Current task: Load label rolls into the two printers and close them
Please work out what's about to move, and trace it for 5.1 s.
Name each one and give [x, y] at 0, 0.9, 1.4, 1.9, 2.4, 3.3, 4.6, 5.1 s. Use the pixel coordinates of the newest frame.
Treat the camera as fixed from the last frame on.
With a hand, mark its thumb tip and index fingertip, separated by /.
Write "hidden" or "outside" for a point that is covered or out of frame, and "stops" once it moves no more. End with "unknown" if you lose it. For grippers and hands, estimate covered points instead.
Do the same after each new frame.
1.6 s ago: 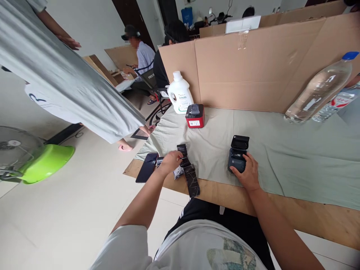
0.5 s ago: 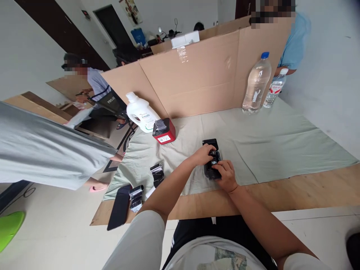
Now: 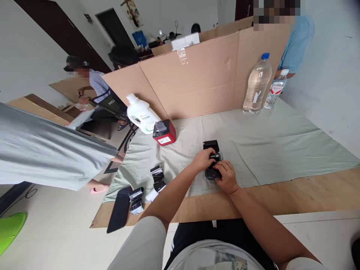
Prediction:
small black label printer: [212, 162] [212, 163] [213, 166] [213, 165] [211, 161] [258, 127] stops
red and black label printer: [164, 132] [164, 132] [164, 132] [164, 132] [164, 132] [164, 132] [208, 147] [209, 155]
left hand: [213, 160]/[215, 154] [203, 148]/[205, 141] [211, 169]/[213, 161] [211, 170]/[213, 161] [198, 163]/[199, 158] [202, 175]/[205, 162] unknown
right hand: [217, 172]/[213, 168] [211, 177]/[213, 170] [218, 166]/[216, 159] [214, 168]/[216, 161] [208, 170]/[214, 151] [234, 131]/[239, 122] [215, 164]/[217, 150] [219, 165]/[222, 155]

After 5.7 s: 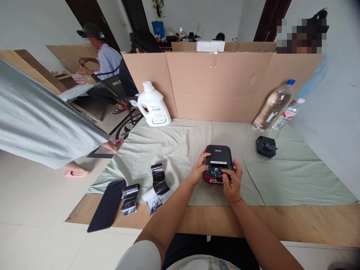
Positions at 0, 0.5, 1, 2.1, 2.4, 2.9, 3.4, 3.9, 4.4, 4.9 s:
black label roll with loose strip: [160, 178] [160, 178] [160, 178] [160, 178] [160, 178] [160, 180] [207, 173] [221, 168] [221, 166] [223, 169]
black label roll with white core: hidden hidden [220, 164] [180, 183] [137, 175] [140, 172] stops
left hand: [207, 169]/[210, 155] [206, 168]/[208, 149] [216, 158]/[220, 156] [181, 175]/[183, 167] [141, 168]/[143, 160] [156, 172]/[162, 161] [204, 168]/[208, 163] [218, 162]/[221, 158] [218, 159]/[221, 158] [215, 148]/[217, 141]
right hand: [225, 175]/[221, 172] [225, 176]/[224, 169] [235, 177]/[233, 164] [229, 175]/[230, 163] [229, 175]/[230, 163] [229, 175]/[230, 164] [225, 175]/[232, 163] [223, 179]/[222, 174] stops

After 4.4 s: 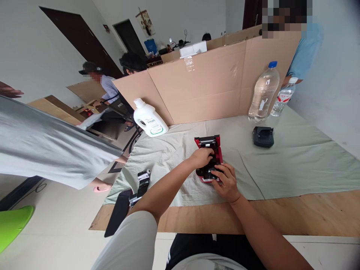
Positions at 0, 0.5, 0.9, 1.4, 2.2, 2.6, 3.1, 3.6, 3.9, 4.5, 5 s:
small black label printer: [263, 137] [263, 137] [263, 137] [263, 137] [263, 137] [263, 137] [260, 135] [243, 152] [215, 168] [211, 177] [213, 177]
red and black label printer: [209, 160] [209, 161] [209, 162] [209, 162] [181, 143] [167, 145] stops
left hand: [210, 158]/[214, 156] [199, 148]/[203, 141] [202, 170]/[205, 160] [202, 170]/[205, 162] [175, 147]/[172, 140] [158, 149]/[157, 146] [218, 188]/[221, 174] [216, 199]/[220, 185] [214, 196]/[213, 179] [199, 181]/[201, 168] [203, 175]/[207, 161]
right hand: [214, 177]/[212, 173] [214, 178]/[212, 174] [210, 177]/[215, 166] [209, 176]/[216, 163] [184, 156]/[188, 142] [176, 158]/[177, 146] [251, 136]/[265, 128] [240, 156]/[250, 144] [213, 176]/[219, 161] [210, 192]/[211, 177] [210, 191]/[212, 176]

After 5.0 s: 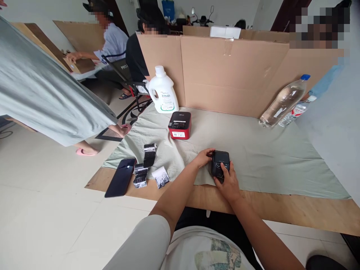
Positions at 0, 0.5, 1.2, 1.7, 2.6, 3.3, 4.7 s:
black label roll with loose strip: [141, 175] [141, 175] [141, 175] [141, 175] [141, 175] [141, 175] [222, 159]
black label roll with loose strip: hidden hidden hidden hidden [223, 159] [167, 171] [173, 169]
left hand: [211, 161]/[216, 150] [211, 160]/[216, 150] [212, 160]/[217, 150] [212, 159]/[213, 151] [223, 160]/[224, 155] [167, 166]/[169, 160] [220, 157]/[222, 152]
right hand: [216, 176]/[221, 163] [215, 176]/[221, 163] [215, 174]/[220, 162] [219, 164]/[224, 150] [235, 160]/[231, 156] [233, 160]/[230, 157] [227, 166]/[228, 157]

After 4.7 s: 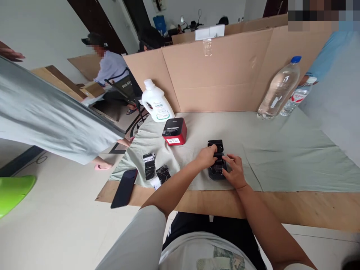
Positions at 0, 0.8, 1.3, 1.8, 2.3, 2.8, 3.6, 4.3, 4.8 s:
small black label printer: [217, 162] [217, 162] [217, 162] [218, 165] [217, 164] [215, 164] [268, 133] stops
red and black label printer: [175, 131] [175, 131] [175, 131] [175, 131] [175, 131] [175, 131] [175, 131] [174, 132] [197, 136]
left hand: [215, 159]/[217, 153] [218, 159]/[217, 159] [206, 142]/[209, 136] [211, 161]/[216, 156] [218, 170]/[218, 161] [204, 166]/[204, 154] [222, 182]/[222, 167] [158, 132]/[162, 131] [185, 143]/[183, 137]
right hand: [222, 167]/[222, 157] [223, 167]/[218, 164] [219, 170]/[218, 166] [220, 168]/[222, 165] [218, 168]/[221, 163] [208, 173]/[220, 158] [261, 138]/[279, 131] [179, 139]/[184, 130] [205, 155]/[205, 138]

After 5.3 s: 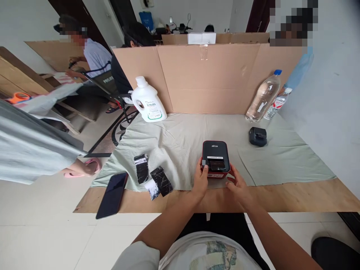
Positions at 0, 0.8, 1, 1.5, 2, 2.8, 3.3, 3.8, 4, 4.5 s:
black label roll with loose strip: hidden hidden hidden [216, 163] [216, 161] [164, 158] [157, 158] stops
black label roll with white core: [141, 168] [141, 168] [141, 168] [141, 168] [141, 168] [141, 168] [142, 169] [183, 179] [217, 166] [215, 161]
left hand: [205, 166]/[202, 157] [203, 164]/[208, 152] [203, 164]/[206, 148] [203, 161]/[204, 148] [214, 158]/[215, 155] [163, 152]/[163, 147] [143, 164]/[145, 157] [178, 174]/[184, 166] [212, 162]/[217, 156] [214, 159]/[215, 157]
right hand: [227, 181]/[229, 163] [215, 173]/[217, 168] [215, 174]/[217, 168] [215, 179]/[224, 163] [226, 172]/[228, 159] [223, 171]/[227, 159] [223, 171]/[227, 159] [218, 172]/[230, 159] [217, 173]/[226, 162] [219, 173]/[217, 166]

